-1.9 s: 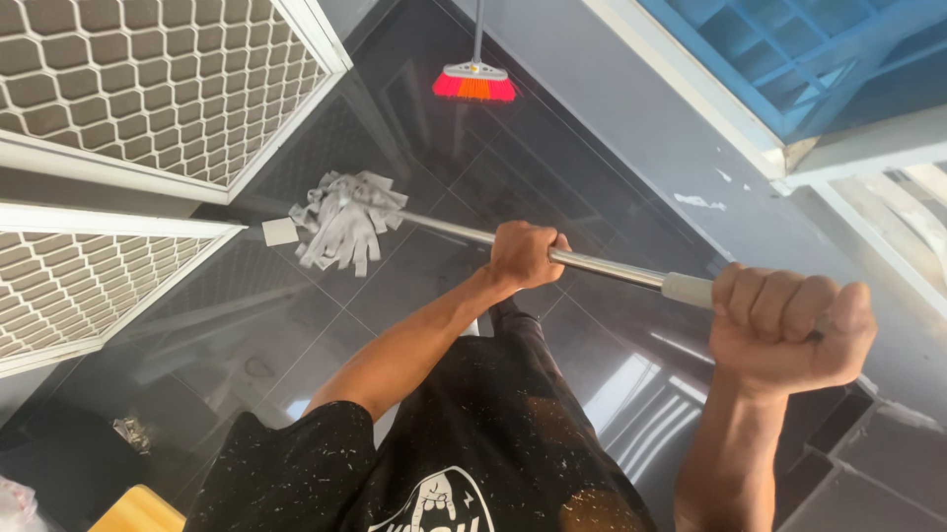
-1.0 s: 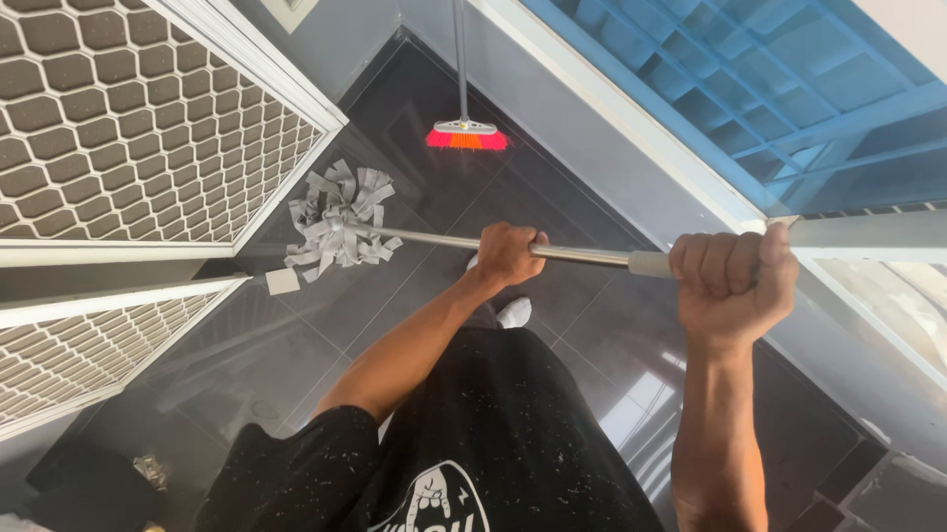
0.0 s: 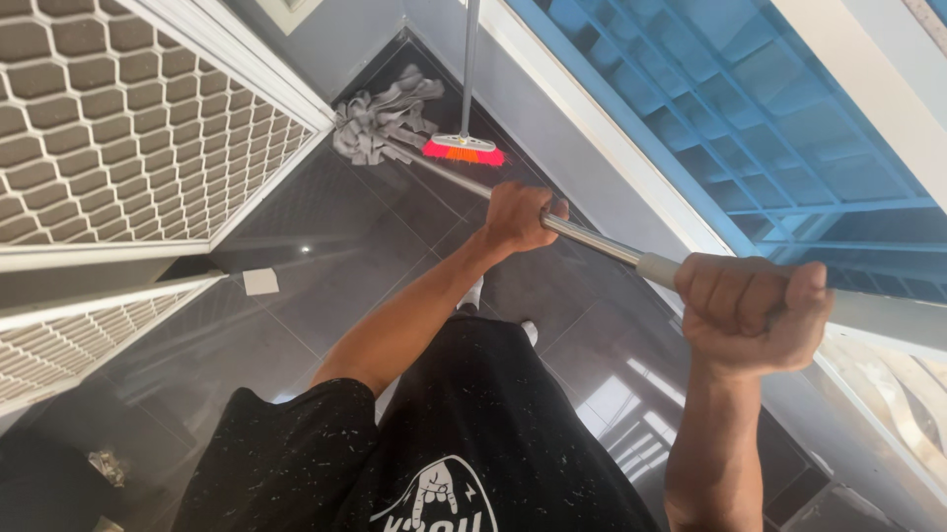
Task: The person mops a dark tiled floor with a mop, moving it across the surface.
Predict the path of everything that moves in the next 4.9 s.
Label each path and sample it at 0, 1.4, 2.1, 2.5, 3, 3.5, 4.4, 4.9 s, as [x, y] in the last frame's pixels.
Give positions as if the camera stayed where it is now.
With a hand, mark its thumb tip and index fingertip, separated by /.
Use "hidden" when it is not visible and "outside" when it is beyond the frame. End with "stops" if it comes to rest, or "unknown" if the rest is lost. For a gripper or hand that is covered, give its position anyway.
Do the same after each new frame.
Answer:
string mop with metal handle: [475, 188] [476, 392] [446, 420] [441, 413] [462, 493] [518, 483] outside outside
left hand: [563, 205]/[535, 220] [562, 340]/[540, 361] [535, 371]/[515, 391] [531, 364]/[513, 383] [537, 423]/[524, 449] [598, 424]/[576, 444] [592, 475]/[587, 501] [564, 488]/[558, 511]
right hand: [824, 274]/[770, 331] [844, 448]/[811, 475] outside outside [857, 492]/[726, 516] outside outside outside

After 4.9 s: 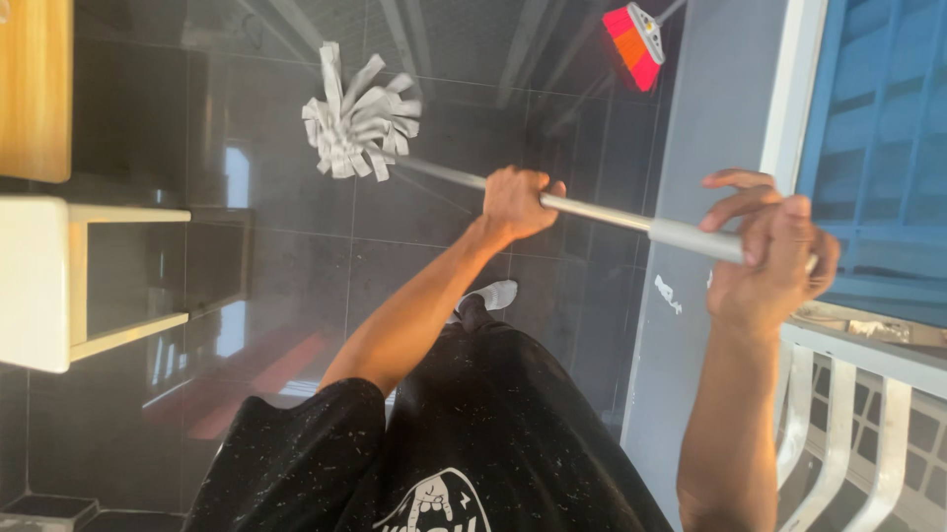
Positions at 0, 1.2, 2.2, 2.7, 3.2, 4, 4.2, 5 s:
string mop with metal handle: [471, 180] [369, 273] [382, 211] [384, 145] outside outside outside outside
left hand: [563, 186]/[533, 204] [483, 244]/[461, 267] [486, 175]/[475, 198] [487, 117]/[472, 154] outside outside outside outside
right hand: [799, 202]/[754, 262] [673, 237]/[648, 292] [771, 94]/[732, 167] [815, 1]/[759, 93] outside outside outside outside

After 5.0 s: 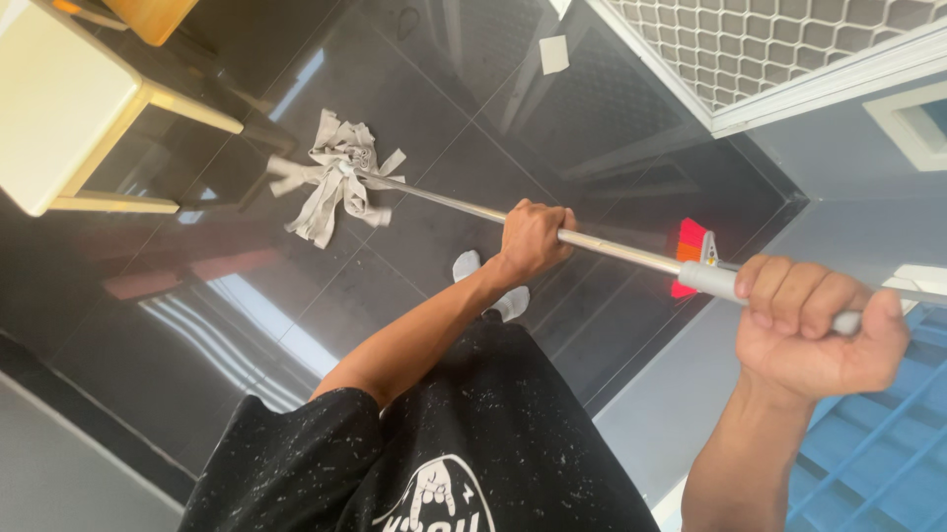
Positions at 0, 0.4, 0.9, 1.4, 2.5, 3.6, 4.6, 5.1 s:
string mop with metal handle: [490, 214] [495, 125] [494, 213] [500, 183] [479, 214] [355, 210] [262, 289] [301, 350]
left hand: [573, 214]/[556, 236] [567, 138]/[537, 162] [583, 191]/[557, 223] [571, 168]/[549, 199] [547, 197]/[528, 226] [468, 207]/[450, 230] [377, 265]/[373, 280] [374, 375]/[370, 374]
right hand: [894, 303]/[812, 344] [639, 277]/[644, 282] [870, 209]/[848, 203] [780, 277]/[738, 323] [720, 347]/[687, 382] [533, 381]/[529, 389] [452, 492]/[445, 470] [442, 514]/[406, 497]

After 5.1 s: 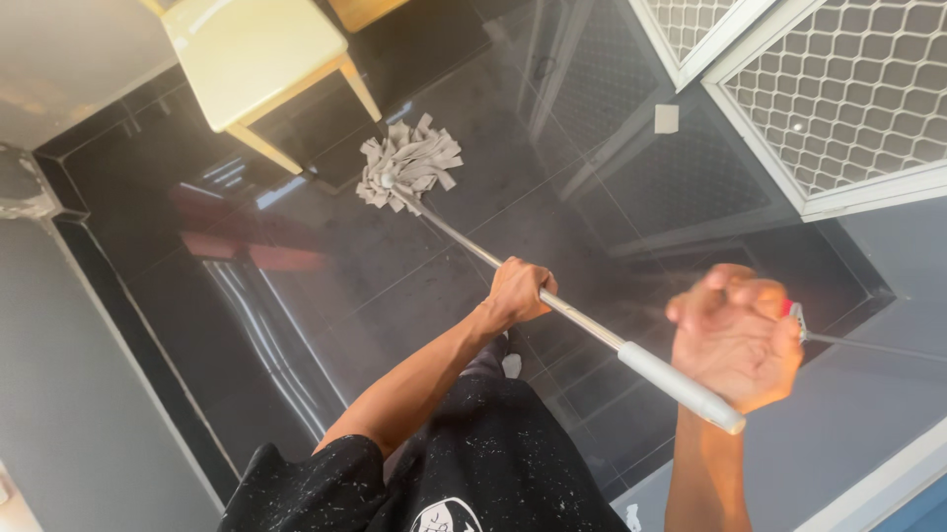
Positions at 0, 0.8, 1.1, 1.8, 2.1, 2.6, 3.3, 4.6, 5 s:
string mop with metal handle: [487, 257] [497, 235] [423, 280] [378, 264] [368, 298] [417, 328] [413, 423] [388, 448] [439, 435]
left hand: [551, 297]/[548, 295] [554, 277]/[553, 273] [499, 307]/[499, 307] [461, 292]/[448, 300] [455, 326]/[454, 325] [496, 358]/[492, 354] [491, 426]/[491, 425] [472, 455]/[472, 457] [522, 458]/[499, 458]
right hand: [793, 313]/[737, 305] [751, 401]/[684, 429] [713, 385]/[652, 423] [539, 469]/[508, 487] [612, 461]/[560, 493] outside outside outside outside

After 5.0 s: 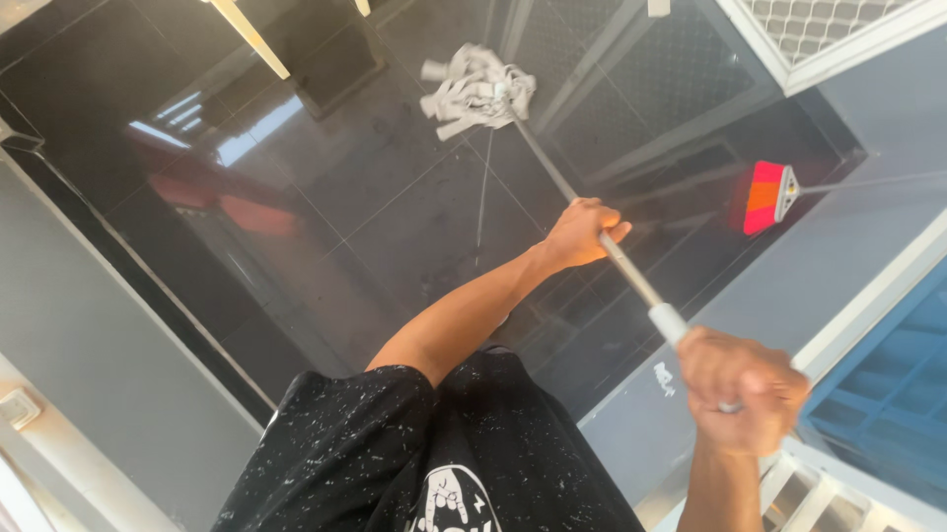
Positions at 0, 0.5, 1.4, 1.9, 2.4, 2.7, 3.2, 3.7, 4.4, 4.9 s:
string mop with metal handle: [564, 186] [520, 271] [588, 283] [501, 339] [515, 290] [439, 366] [368, 382] [421, 301] [317, 288] [291, 257]
left hand: [625, 228]/[600, 236] [585, 300]/[583, 303] [666, 292]/[650, 301] [558, 296]/[554, 314] [589, 282]/[575, 295] [516, 343]/[508, 353] [452, 349]/[444, 362] [506, 305]/[502, 304] [415, 273]/[415, 276] [396, 249]/[392, 257]
right hand: [780, 389]/[745, 397] [894, 404]/[822, 428] outside [857, 273]/[809, 330] [898, 366]/[830, 395] [804, 357]/[748, 407] [724, 483]/[656, 494] [790, 414]/[726, 405] [614, 337]/[574, 369] [569, 288]/[541, 334]

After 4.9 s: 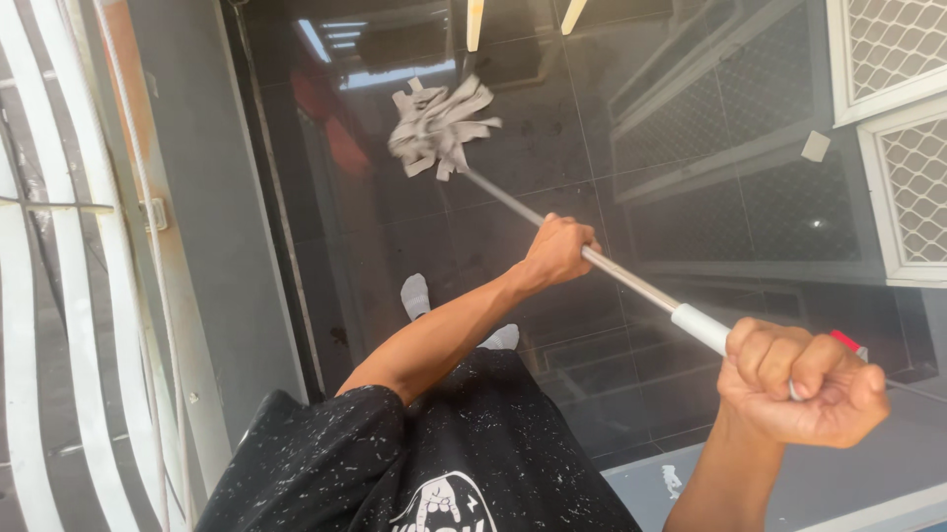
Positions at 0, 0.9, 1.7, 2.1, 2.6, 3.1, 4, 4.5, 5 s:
string mop with metal handle: [531, 216] [538, 158] [410, 154] [471, 120] [426, 150] [476, 122] [427, 148] [432, 138] [407, 141]
left hand: [595, 252]/[586, 256] [587, 225]/[576, 226] [479, 204]/[482, 202] [535, 186]/[530, 184] [488, 199]/[490, 199] [530, 192]/[530, 189] [509, 186]/[504, 196] [528, 158]/[512, 180] [513, 157]/[504, 178]
right hand: [876, 371]/[802, 395] [716, 356]/[686, 380] [696, 250]/[629, 287] [688, 290]/[630, 308] [687, 243]/[636, 284] [679, 312]/[623, 314] [752, 301]/[692, 314] [725, 239]/[734, 268] [636, 251]/[688, 254]

